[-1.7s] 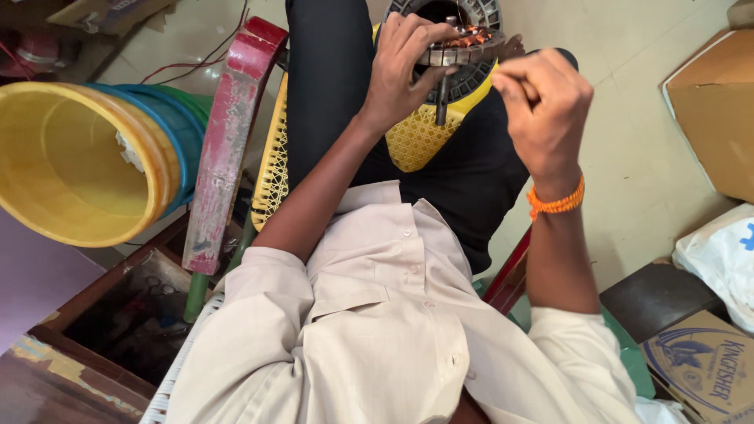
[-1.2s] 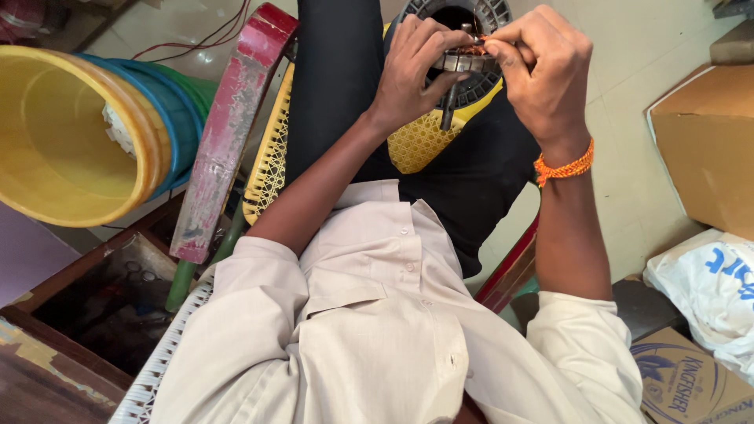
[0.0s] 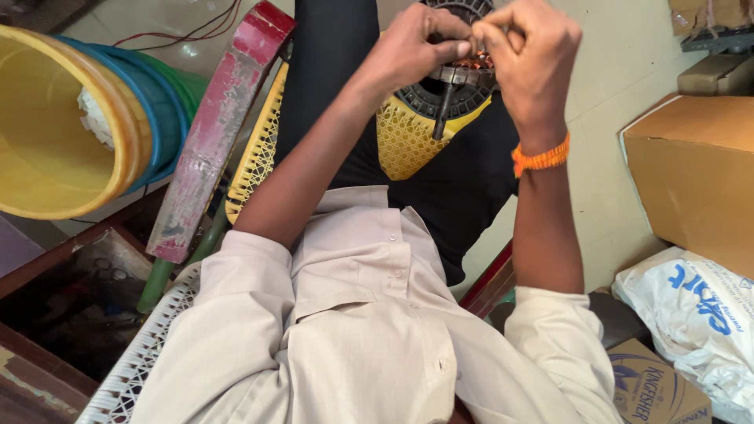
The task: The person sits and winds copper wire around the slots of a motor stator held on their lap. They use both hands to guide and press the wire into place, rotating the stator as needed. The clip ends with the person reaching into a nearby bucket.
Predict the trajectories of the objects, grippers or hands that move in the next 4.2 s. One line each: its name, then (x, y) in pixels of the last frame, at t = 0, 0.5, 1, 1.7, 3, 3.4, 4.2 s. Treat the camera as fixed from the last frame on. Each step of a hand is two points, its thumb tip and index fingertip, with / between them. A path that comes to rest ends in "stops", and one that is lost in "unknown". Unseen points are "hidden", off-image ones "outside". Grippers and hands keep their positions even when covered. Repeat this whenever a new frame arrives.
thin copper wire strand: (474, 33) (450, 88) (444, 105) (488, 57) (447, 112) (489, 81) (490, 39)
left hand: (470, 47)/(473, 42) (456, 61)/(462, 54) (455, 65)/(461, 42) (460, 86)/(463, 53) (453, 86)/(462, 37) (460, 85)/(463, 50) (458, 86)/(461, 51)
right hand: (481, 24)/(490, 26) (449, 102)/(455, 102) (439, 120)/(437, 115) (498, 59)/(505, 60) (449, 117)/(454, 115) (499, 86)/(503, 86) (501, 37)/(507, 41)

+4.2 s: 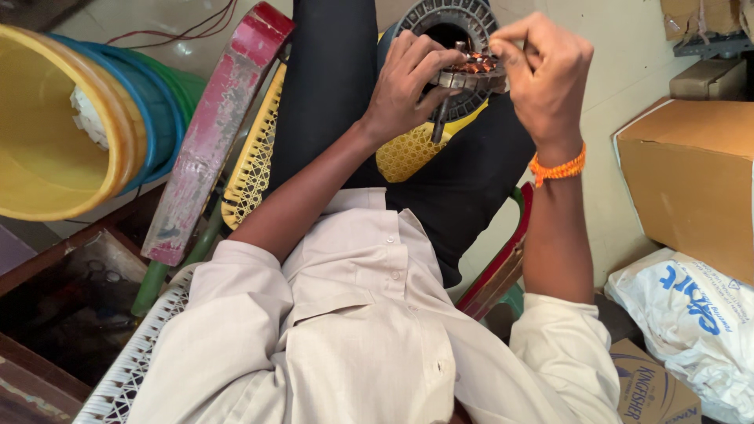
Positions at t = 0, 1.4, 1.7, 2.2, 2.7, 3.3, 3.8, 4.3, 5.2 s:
motor stator with copper coils and shaft: (468, 77) (462, 79) (463, 75) (461, 78) (461, 76) (455, 73) (454, 65) (453, 77) (446, 83)
thin copper wire strand: (489, 44) (455, 132) (494, 101) (478, 59) (469, 29) (450, 82) hidden hidden (478, 72)
left hand: (457, 90)/(460, 56) (456, 105)/(455, 56) (457, 91)/(461, 54) (457, 92)/(460, 58) (469, 47)/(465, 25) (451, 55)/(460, 45) (442, 51)/(450, 44) (429, 87)/(449, 49) (440, 92)/(446, 61)
right hand: (500, 43)/(506, 46) (459, 135)/(458, 138) (504, 105)/(511, 107) (488, 59)/(494, 65) (476, 15)/(485, 17) (459, 87)/(467, 84) (432, 111)/(432, 106) (465, 112)/(470, 116) (487, 70)/(497, 72)

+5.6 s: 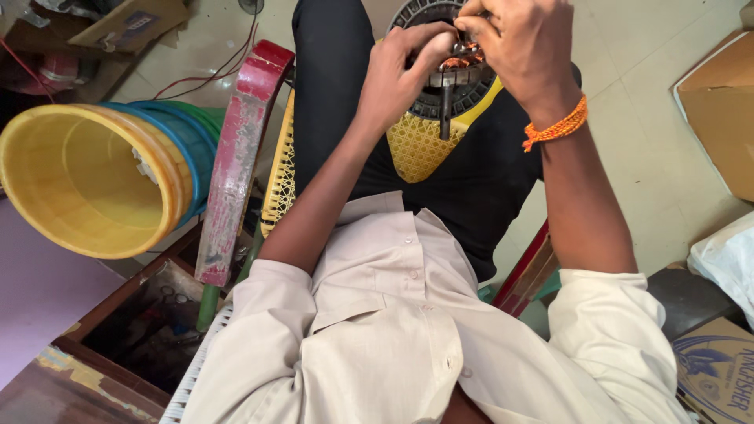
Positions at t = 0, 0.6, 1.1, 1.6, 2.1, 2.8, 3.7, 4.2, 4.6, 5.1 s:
motor stator with copper coils and shaft: (455, 73) (461, 68) (465, 67) (460, 69) (467, 81) (467, 84) (468, 72) (464, 71) (469, 68) (470, 68)
thin copper wire strand: (457, 28) (445, 90) (466, 128) (479, 41) (465, 35) (474, 18) (459, 95) (456, 128) (503, 80) (470, 30)
left hand: (447, 38)/(452, 26) (444, 44)/(450, 41) (456, 87)/(460, 39) (449, 82)/(450, 47) (450, 92)/(452, 61) (479, 40)/(486, 33) (456, 59)/(464, 42) (461, 100)/(460, 39) (459, 85)/(456, 47) (477, 57)/(461, 32)
right hand: (465, 16)/(472, 17) (446, 98)/(456, 95) (472, 127)/(475, 125) (489, 41)/(493, 45) (471, 30)/(483, 23) (473, 4)/outside (464, 99)/(470, 96) (461, 132)/(460, 130) (511, 78)/(522, 84) (485, 21)/(484, 18)

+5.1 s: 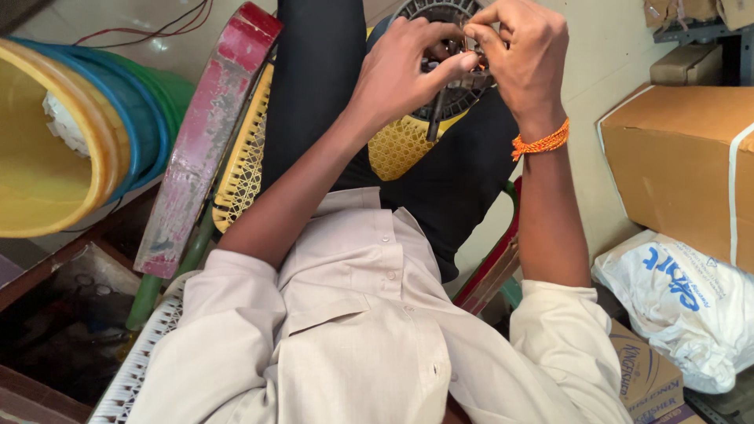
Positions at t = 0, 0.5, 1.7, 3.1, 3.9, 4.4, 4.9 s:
thin copper wire strand: (465, 35) (447, 85) (472, 39) (483, 114) (467, 39) (449, 93) (446, 124)
left hand: (469, 64)/(454, 36) (449, 56)/(456, 48) (457, 86)/(459, 30) (452, 92)/(459, 54) (473, 49)/(468, 27) (447, 56)/(453, 49) (453, 111)/(457, 59)
right hand: (481, 29)/(481, 26) (454, 92)/(463, 90) (484, 32)/(490, 34) (490, 115)/(494, 117) (477, 35)/(480, 30) (459, 103)/(465, 99) (448, 131)/(450, 128)

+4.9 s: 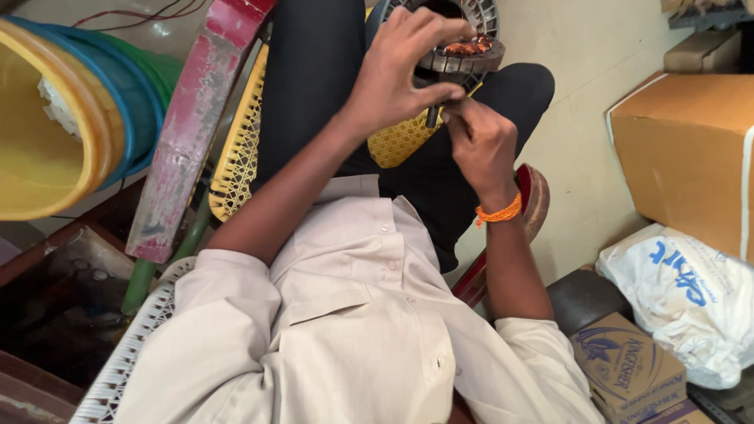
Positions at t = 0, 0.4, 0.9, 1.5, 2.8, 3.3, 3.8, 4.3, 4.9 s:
thin copper wire strand: (445, 106) (488, 73) (465, 11) (446, 69) (479, 6) (454, 57) (433, 93) (494, 76) outside
left hand: (452, 92)/(457, 36) (451, 72)/(452, 34) (459, 78)/(451, 31) (448, 39)/(455, 27) (463, 73)/(453, 29) (452, 41)/(457, 35) (450, 70)/(456, 28) (457, 71)/(459, 31) (473, 59)/(460, 8)
right hand: (448, 113)/(449, 110) (502, 74)/(507, 80) outside/(500, 17) (454, 75)/(463, 71) (491, 0)/outside (465, 61)/(475, 60) (435, 96)/(444, 95) (506, 79)/(511, 84) outside/(520, 4)

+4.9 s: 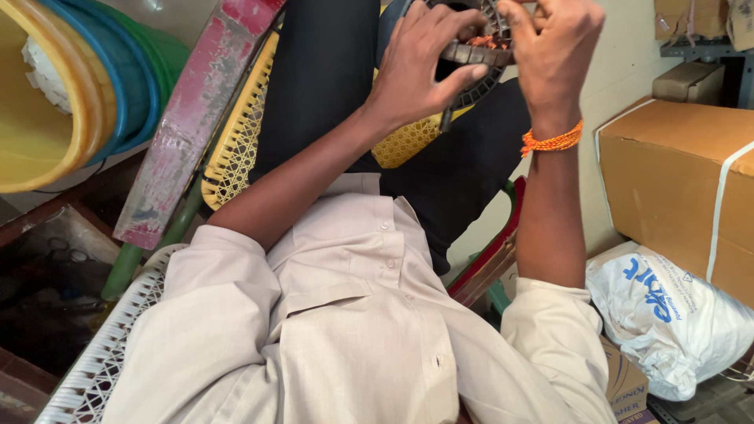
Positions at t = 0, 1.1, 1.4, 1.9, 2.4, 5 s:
motor stator with copper coils and shaft: (476, 53) (474, 61) (474, 62) (476, 65) (478, 68) (476, 40)
thin copper wire strand: (500, 9) (460, 86) (449, 94) (491, 111) (511, 42) hidden
left hand: (485, 69)/(477, 17) (461, 47)/(469, 34) (464, 45)/(472, 35) (468, 81)/(477, 42) (460, 82)/(473, 46) unknown
right hand: (509, 6)/(534, 19) (463, 94)/(470, 97) (452, 105)/(456, 107) (498, 115)/(499, 111) (520, 39)/(527, 38) (414, 148)/(417, 149)

